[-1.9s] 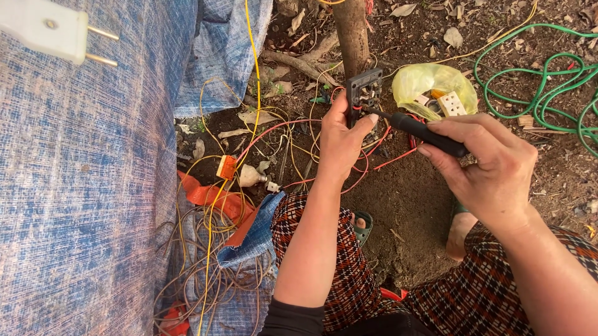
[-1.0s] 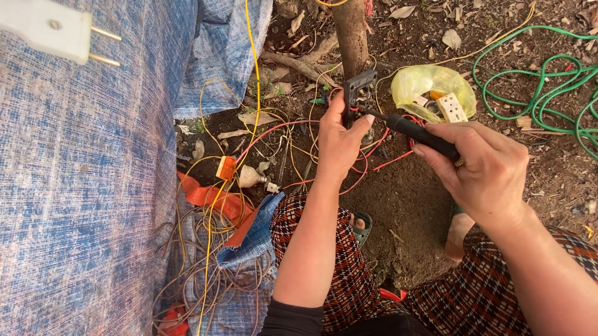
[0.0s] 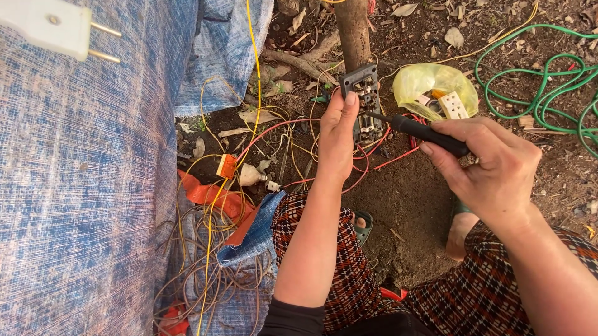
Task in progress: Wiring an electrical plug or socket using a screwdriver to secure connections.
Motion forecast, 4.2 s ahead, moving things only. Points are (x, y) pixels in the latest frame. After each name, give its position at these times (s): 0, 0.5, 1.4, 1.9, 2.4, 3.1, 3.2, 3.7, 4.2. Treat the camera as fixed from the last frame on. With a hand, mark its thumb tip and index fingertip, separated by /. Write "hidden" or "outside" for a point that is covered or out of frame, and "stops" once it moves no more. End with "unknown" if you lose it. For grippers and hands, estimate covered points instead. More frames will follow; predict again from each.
left hand: (352, 97)/(367, 91) (351, 96)/(367, 89) (345, 97)/(361, 85) (346, 97)/(365, 87) (340, 95)/(348, 84) (342, 96)/(351, 84) (344, 95)/(366, 94) (347, 96)/(361, 89) (345, 94)/(357, 81)
right hand: (431, 142)/(441, 125) (428, 142)/(437, 127) (428, 142)/(436, 127) (422, 142)/(442, 129) (426, 140)/(435, 127) (426, 138)/(433, 129) (417, 141)/(432, 131) (427, 135)/(442, 117) (429, 138)/(444, 126)

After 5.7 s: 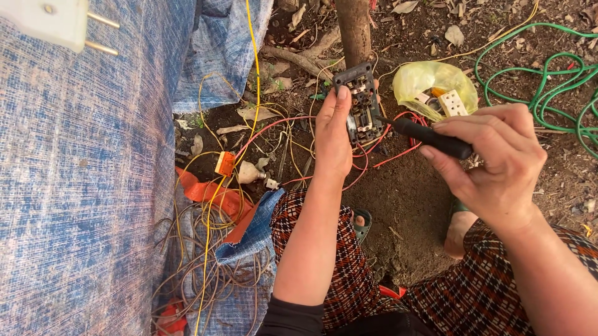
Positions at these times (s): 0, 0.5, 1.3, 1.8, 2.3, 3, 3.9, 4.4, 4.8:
black electrical socket: (360, 103) (350, 105) (356, 106) (366, 105) (369, 103) (372, 101) (377, 102) (380, 103) (366, 107)
black-handled screwdriver: (422, 133) (429, 135) (425, 137) (401, 146) (404, 145) (410, 145) (404, 140) (409, 145) (437, 135)
left hand: (343, 93)/(360, 84) (321, 90)/(342, 78) (335, 91)/(355, 79) (352, 94)/(367, 82) (352, 94)/(367, 86) (357, 96)/(370, 89) (366, 99)/(377, 88) (369, 100)/(380, 89) (350, 94)/(364, 85)
right hand: (427, 146)/(442, 128) (432, 147)/(447, 128) (428, 149)/(444, 131) (400, 160)/(413, 140) (403, 157)/(416, 139) (409, 158)/(426, 141) (405, 149)/(420, 131) (407, 152)/(424, 137) (434, 143)/(454, 129)

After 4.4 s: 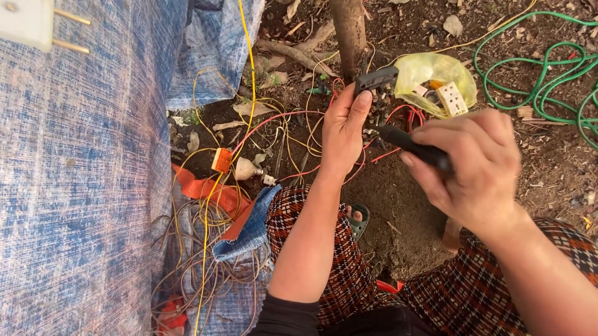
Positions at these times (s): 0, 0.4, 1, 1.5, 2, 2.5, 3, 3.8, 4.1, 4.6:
black electrical socket: (377, 99) (363, 103) (363, 103) (363, 103) (366, 104) (367, 104) (375, 109) (377, 110) stops
black-handled screwdriver: (406, 142) (435, 132) (433, 132) (441, 124) (438, 119) (437, 119) (426, 119) (427, 114) (431, 112) (432, 109)
left hand: (367, 96)/(377, 84) (346, 90)/(360, 80) (344, 89)/(361, 74) (344, 88)/(361, 74) (345, 89)/(362, 75) (346, 89)/(365, 76) (359, 93)/(376, 87) (361, 93)/(381, 92) (365, 95)/(384, 94) (366, 95)/(383, 89)
right hand: (405, 149)/(421, 134) (432, 139)/(453, 126) (432, 139)/(452, 125) (433, 135)/(463, 118) (431, 133)/(461, 115) (429, 134)/(460, 115) (420, 134)/(446, 115) (422, 128)/(447, 108) (426, 123)/(455, 107) (435, 119)/(451, 99)

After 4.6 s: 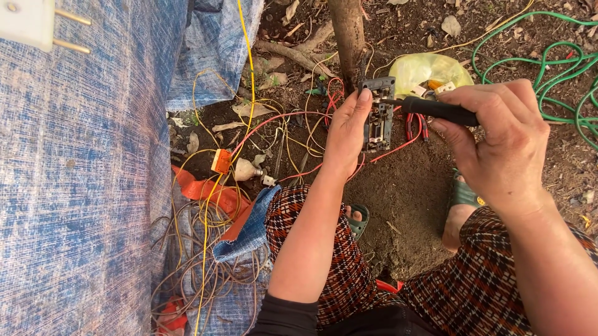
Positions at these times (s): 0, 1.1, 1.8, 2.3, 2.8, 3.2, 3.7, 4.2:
black electrical socket: (378, 112) (360, 104) (362, 104) (362, 104) (365, 105) (364, 105) (370, 103) (368, 100)
black-handled screwdriver: (430, 108) (422, 124) (415, 124) (414, 123) (419, 118) (417, 115) (425, 111) (422, 114)
left hand: (365, 95)/(381, 89) (342, 88)/(353, 78) (347, 89)/(356, 78) (348, 89)/(357, 81) (350, 89)/(361, 80) (350, 90)/(358, 80) (370, 128)/(359, 80) (373, 119)/(359, 79)
right hand: (433, 118)/(449, 98) (425, 135)/(444, 117) (417, 134)/(438, 114) (417, 135)/(432, 111) (419, 126)/(435, 97) (420, 124)/(441, 98) (427, 120)/(445, 89) (418, 125)/(439, 99)

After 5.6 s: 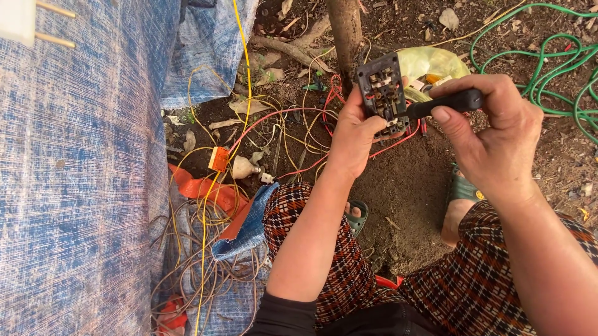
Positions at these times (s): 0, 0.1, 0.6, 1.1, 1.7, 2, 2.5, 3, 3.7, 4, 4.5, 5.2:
black electrical socket: (384, 95) (384, 95) (389, 96) (389, 97) (387, 97) (387, 97) (374, 90) (372, 88) stops
black-handled screwdriver: (435, 105) (437, 106) (454, 106) (442, 106) (439, 106) (439, 106) (445, 107) (439, 107) (438, 109) (440, 107) (432, 112) (433, 114)
left hand: (389, 123)/(384, 77) (389, 123)/(386, 77) (390, 127)/(389, 75) (388, 129)/(389, 78) (390, 126)/(389, 78) (389, 128)/(389, 78) (377, 123)/(374, 73) (375, 118)/(370, 74) (375, 119)/(368, 71) stops
right hand: (429, 109)/(450, 88) (432, 107)/(452, 87) (449, 104)/(469, 88) (433, 105)/(456, 88) (431, 107)/(454, 88) (433, 104)/(455, 89) (437, 108)/(463, 89) (436, 120)/(467, 97) (434, 121)/(466, 101) (437, 115)/(467, 97) (430, 126)/(457, 106) (429, 129)/(460, 107)

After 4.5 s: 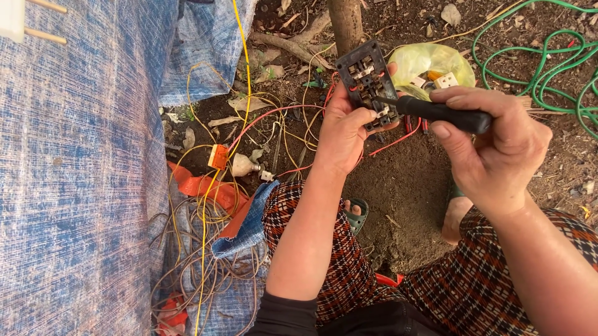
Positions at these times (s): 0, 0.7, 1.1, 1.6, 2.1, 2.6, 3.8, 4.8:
black-handled screwdriver: (432, 110) (432, 112) (438, 108) (433, 111) (419, 119) (438, 113) (454, 106) (488, 92)
left hand: (373, 118)/(368, 69) (374, 117)/(368, 66) (374, 118)/(367, 69) (373, 118)/(366, 67) (375, 116)/(368, 65) (374, 100)/(362, 63) (373, 117)/(362, 59) (384, 118)/(378, 69)
right hand: (430, 125)/(458, 104) (429, 127)/(460, 105) (436, 118)/(466, 101) (429, 127)/(460, 105) (415, 135)/(438, 113) (436, 124)/(467, 103) (451, 114)/(488, 95) (515, 85)/(533, 68)

